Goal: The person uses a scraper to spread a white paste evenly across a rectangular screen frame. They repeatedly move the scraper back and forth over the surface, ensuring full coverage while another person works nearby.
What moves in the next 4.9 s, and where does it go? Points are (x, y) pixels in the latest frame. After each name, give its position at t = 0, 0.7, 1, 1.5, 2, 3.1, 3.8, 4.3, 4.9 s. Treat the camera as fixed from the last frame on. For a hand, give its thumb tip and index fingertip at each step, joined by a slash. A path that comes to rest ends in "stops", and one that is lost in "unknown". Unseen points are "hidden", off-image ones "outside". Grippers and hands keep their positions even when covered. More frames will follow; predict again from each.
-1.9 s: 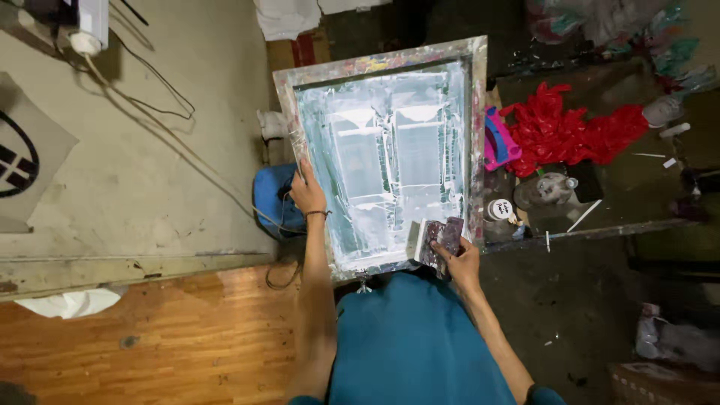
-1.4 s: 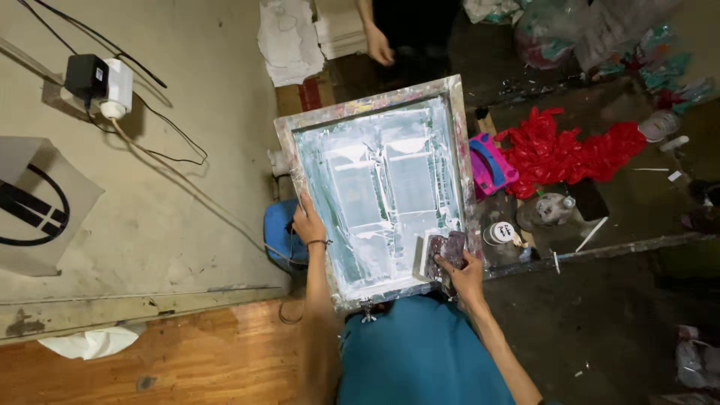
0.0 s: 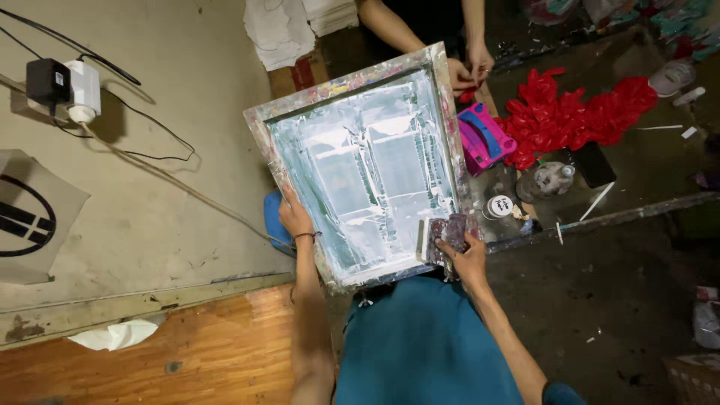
paint-stained rectangular printing screen frame: (366, 174) (368, 172) (369, 174) (373, 179) (376, 175) (371, 176) (377, 183) (378, 177) (375, 177)
squeegee scraper with orange-edged handle: (448, 240) (447, 239) (446, 237) (415, 150) (406, 136) (414, 196) (390, 138) (366, 138) (334, 160)
left hand: (282, 185)/(292, 188) (284, 184)/(294, 186) (285, 184)/(294, 185) (287, 186)/(297, 191) (291, 187)/(301, 193) (294, 183)/(306, 188) (302, 189)/(316, 202) (293, 194)/(301, 199) (290, 198)/(298, 197)
right hand: (433, 243)/(444, 235) (435, 241)/(445, 235) (431, 238)/(443, 230) (418, 162)/(408, 146) (407, 145)/(393, 138) (409, 197)/(399, 192) (392, 137)/(380, 132) (369, 146)/(360, 134) (322, 161)/(317, 154)

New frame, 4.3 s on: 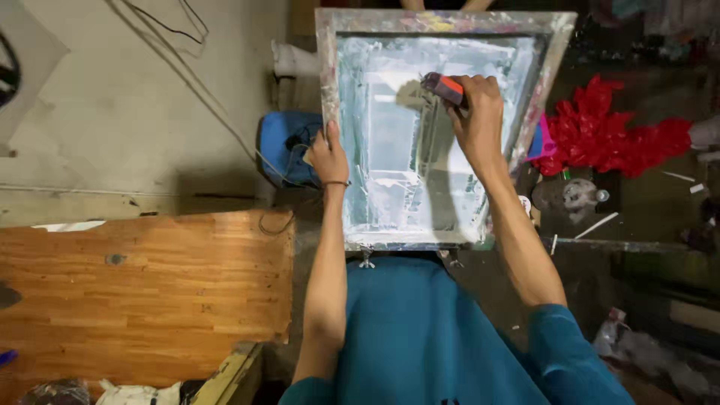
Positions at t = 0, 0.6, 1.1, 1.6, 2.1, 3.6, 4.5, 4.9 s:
paint-stained rectangular printing screen frame: (430, 137) (435, 138) (431, 135) (425, 128) (417, 137) (402, 139) (409, 129) (410, 128)
squeegee scraper with orange-edged handle: (452, 92) (408, 105) (400, 170) (401, 121) (389, 106) (451, 209) (458, 210) (461, 209)
left hand: (331, 124)/(333, 132) (331, 130)/(335, 130) (331, 120)/(335, 125) (337, 109)/(339, 126) (339, 111)/(339, 132) (318, 110)/(326, 133) (309, 117)/(312, 122) (311, 108)/(311, 110)
right hand: (451, 102)/(449, 84) (394, 102)/(391, 91) (391, 170)/(385, 161) (394, 124)/(385, 114) (385, 103)/(379, 100) (438, 210)/(453, 195) (448, 211)/(455, 203) (448, 215)/(457, 205)

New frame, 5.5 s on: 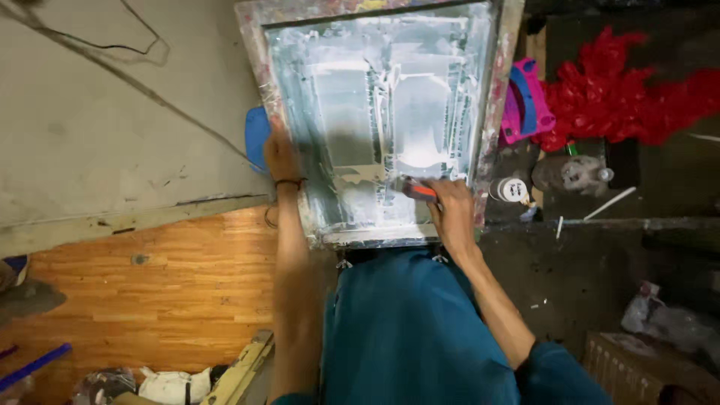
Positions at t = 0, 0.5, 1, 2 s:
left hand: (273, 122)/(292, 141) (276, 116)/(287, 116) (275, 114)/(290, 122) (278, 113)/(288, 115)

